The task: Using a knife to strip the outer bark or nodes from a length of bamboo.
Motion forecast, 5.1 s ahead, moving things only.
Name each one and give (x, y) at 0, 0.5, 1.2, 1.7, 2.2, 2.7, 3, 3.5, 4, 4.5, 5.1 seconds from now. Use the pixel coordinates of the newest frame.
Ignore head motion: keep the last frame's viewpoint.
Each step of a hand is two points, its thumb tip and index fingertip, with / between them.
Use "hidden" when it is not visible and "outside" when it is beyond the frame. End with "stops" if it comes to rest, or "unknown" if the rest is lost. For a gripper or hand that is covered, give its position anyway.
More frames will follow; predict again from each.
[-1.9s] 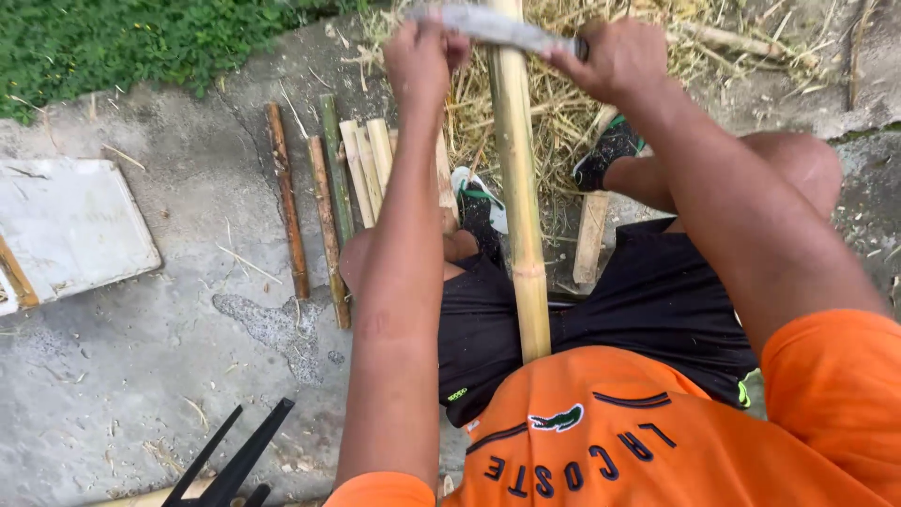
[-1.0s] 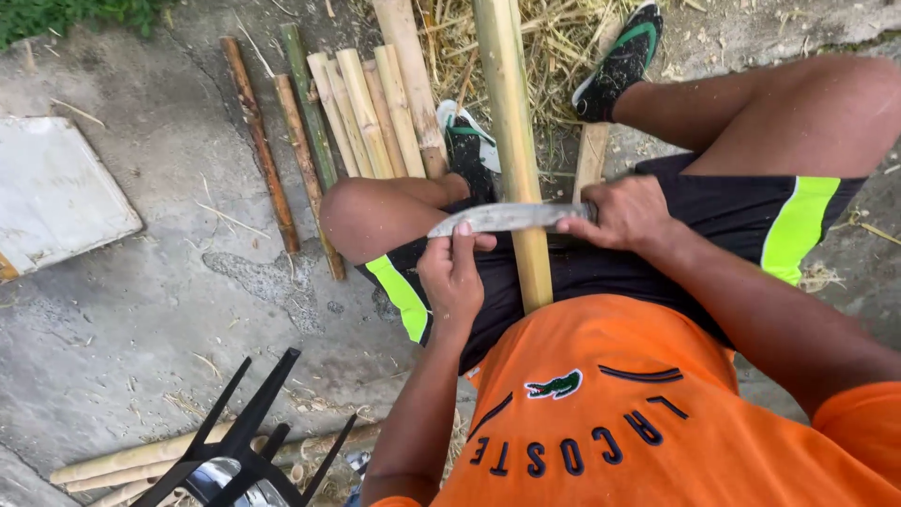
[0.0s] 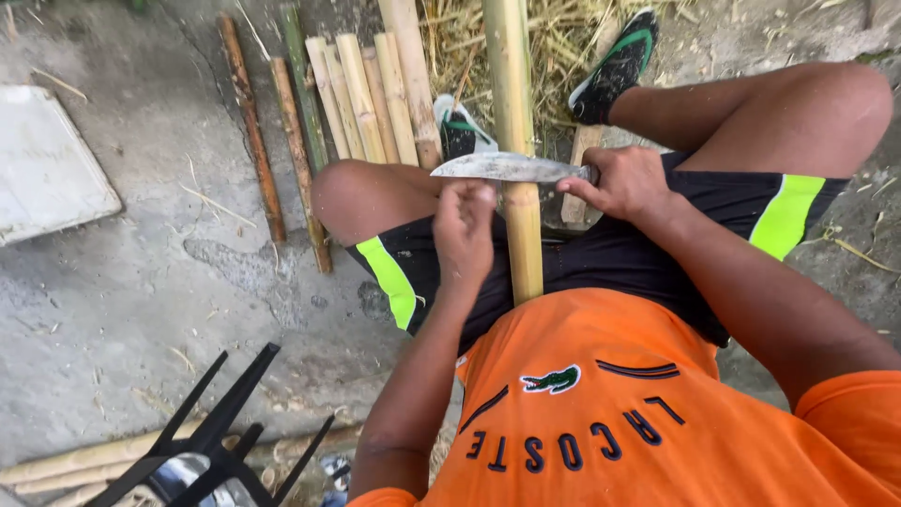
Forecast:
large steel knife: (521, 169) (520, 158) (550, 197) (546, 196) (544, 190) (517, 78) (544, 174) (525, 52) (528, 94) (523, 113) (522, 117)
long bamboo pole: (515, 130) (510, 115) (518, 110) stops
left hand: (490, 190)/(485, 184) (540, 212)/(532, 199) (483, 180)/(498, 195) (480, 180)/(496, 188) (476, 171)/(493, 184) (445, 64)/(464, 78) (476, 163)/(493, 173) (455, 21)/(474, 45) (454, 89)/(476, 97) (447, 106)/(469, 112) outside
right hand: (557, 186)/(593, 173) (563, 202)/(598, 182) (594, 219)/(653, 219) (588, 214)/(645, 209) (586, 206)/(642, 199) (561, 116)/(616, 115) (586, 197)/(643, 190) (561, 94)/(617, 105) (574, 134)/(640, 135) (564, 139)/(631, 135) outside

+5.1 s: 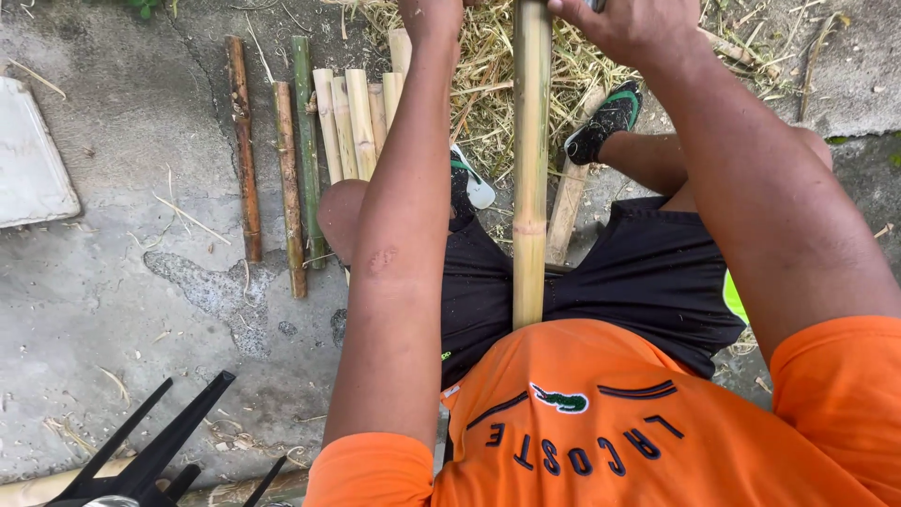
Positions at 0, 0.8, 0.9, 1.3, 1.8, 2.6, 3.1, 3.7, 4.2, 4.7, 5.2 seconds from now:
large steel knife: (537, 162) (536, 166) (540, 182) (526, 91) (540, 141) (544, 98) (546, 68) (547, 221) (542, 218) (539, 214) (532, 202)
left hand: outside (480, 158)/(494, 175) (480, 175)/(494, 191) (468, 72)/(483, 97) (484, 123)/(500, 134) outside (557, 233)/(535, 217) (484, 202)/(504, 218) (481, 198)/(500, 212) (479, 192)/(500, 202) (472, 178)/(494, 187)
right hand: (555, 21)/(593, 2) (576, 198)/(619, 193) (576, 211)/(620, 206) (565, 134)/(613, 140) (582, 174)/(628, 178) unknown

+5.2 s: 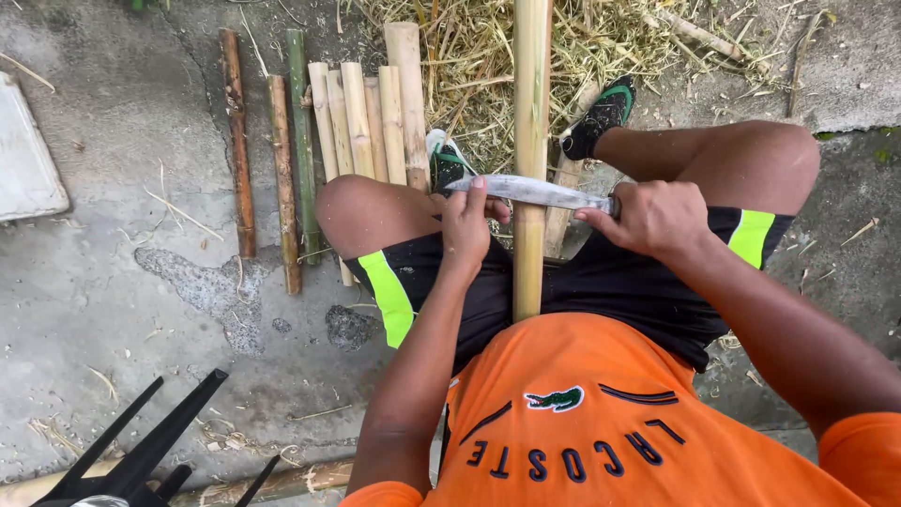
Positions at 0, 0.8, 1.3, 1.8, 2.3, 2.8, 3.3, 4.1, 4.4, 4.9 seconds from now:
large steel knife: (538, 192) (537, 111) (542, 150) (544, 186) (547, 220) (534, 189) outside (523, 177) (527, 107) (526, 114)
left hand: (477, 166)/(499, 175) (473, 93)/(499, 114) (476, 112)/(501, 127) outside/(489, 7) (488, 199)/(504, 212) (474, 172)/(490, 179) outside (475, 163)/(490, 177) (477, 97)/(492, 120) (481, 94)/(493, 117)
right hand: (582, 204)/(629, 205) (581, 140)/(624, 139) (590, 149)/(642, 148) unknown

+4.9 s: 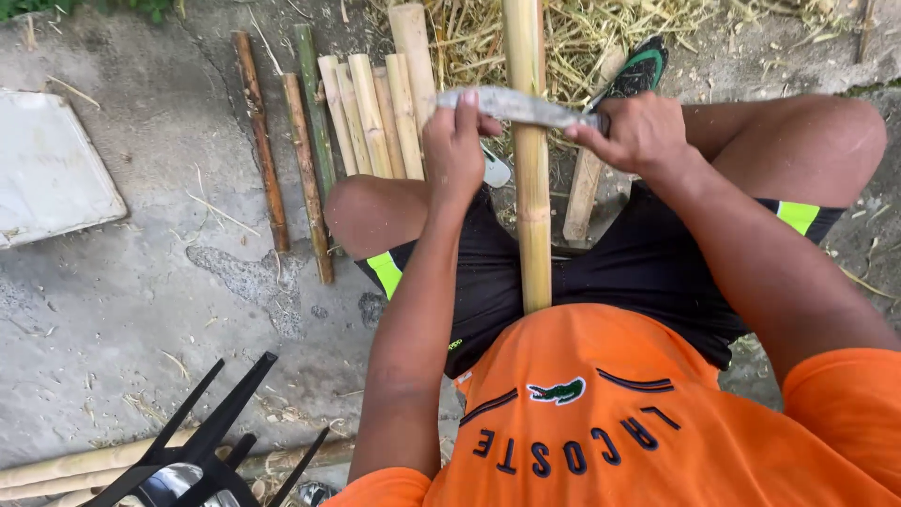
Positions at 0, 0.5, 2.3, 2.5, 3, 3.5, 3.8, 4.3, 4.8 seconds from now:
large steel knife: (522, 108) (525, 142) hidden (532, 0) (537, 133) (536, 219) (533, 212) (526, 190) (523, 164)
long bamboo pole: (531, 141) (531, 141) (519, 116) (524, 142) (524, 154) stops
left hand: (467, 97)/(486, 116) (472, 125)/(492, 153) (515, 126)/(520, 123) (550, 220)/(532, 202) (531, 211)/(515, 201) (477, 208)/(497, 218) (478, 207)/(501, 222) (472, 189)/(493, 206) (459, 159)/(481, 174)
right hand: (568, 140)/(612, 139) (570, 167)/(610, 158) unknown

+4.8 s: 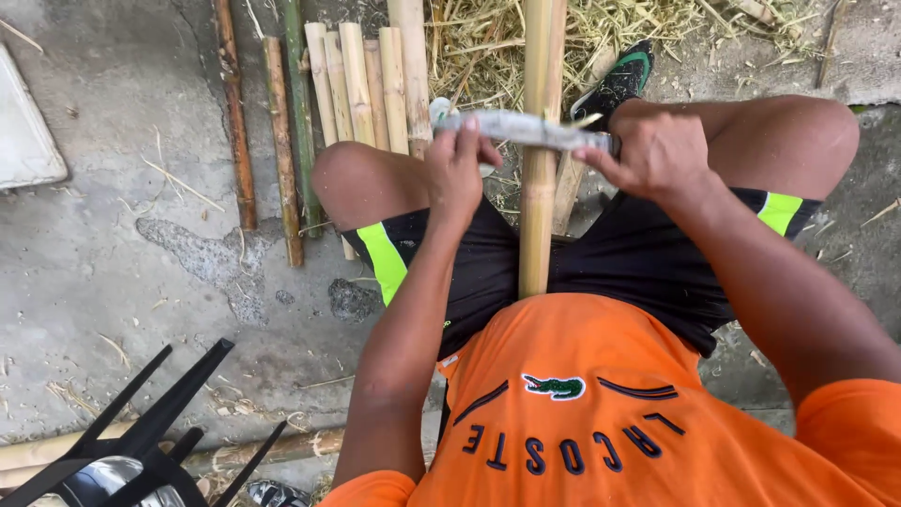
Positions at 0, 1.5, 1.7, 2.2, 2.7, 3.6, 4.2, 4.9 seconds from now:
large steel knife: (532, 131) (528, 122) (529, 81) (527, 67) (524, 34) outside (534, 142) (531, 102)
left hand: (470, 119)/(488, 139) (471, 94)/(488, 105) (468, 69)/(488, 86) (470, 44)/(487, 70) (474, 10)/(489, 31) outside (475, 123)/(491, 136) (465, 96)/(488, 101)
right hand: (578, 159)/(633, 160) (578, 142)/(628, 151) (579, 123)/(613, 115) (578, 106)/(626, 115) (581, 79)/(620, 90) outside (582, 166)/(636, 175) (581, 128)/(643, 135)

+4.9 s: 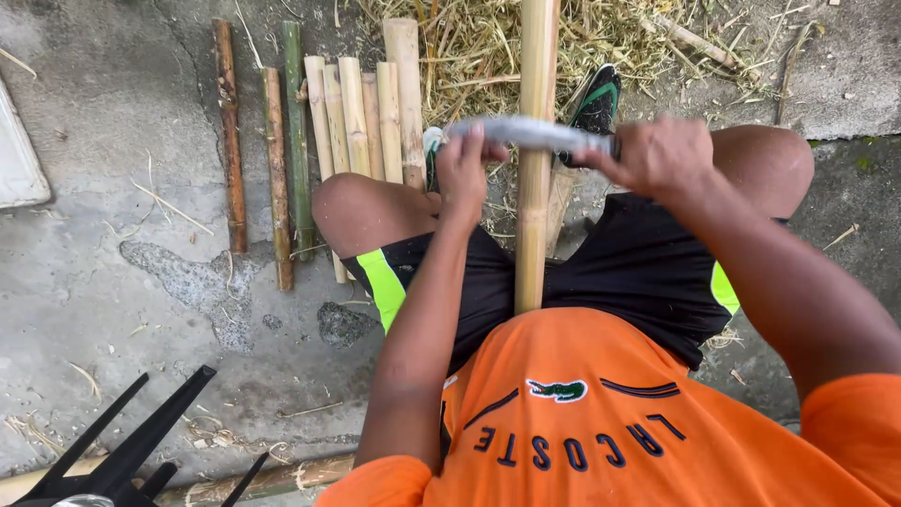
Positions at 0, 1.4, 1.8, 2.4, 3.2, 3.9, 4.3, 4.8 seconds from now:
large steel knife: (535, 134) hidden hidden (553, 3) (548, 195) (555, 167) (550, 142) (546, 133)
long bamboo pole: (535, 146) (535, 146) (535, 146) (550, 136) (548, 126) stops
left hand: (474, 126)/(494, 132) outside outside (572, 225)/(554, 216) (480, 177)/(499, 189) (484, 150)/(506, 158) (483, 125)/(505, 134) (477, 110)/(501, 118)
right hand: (581, 159)/(637, 166) outside unknown

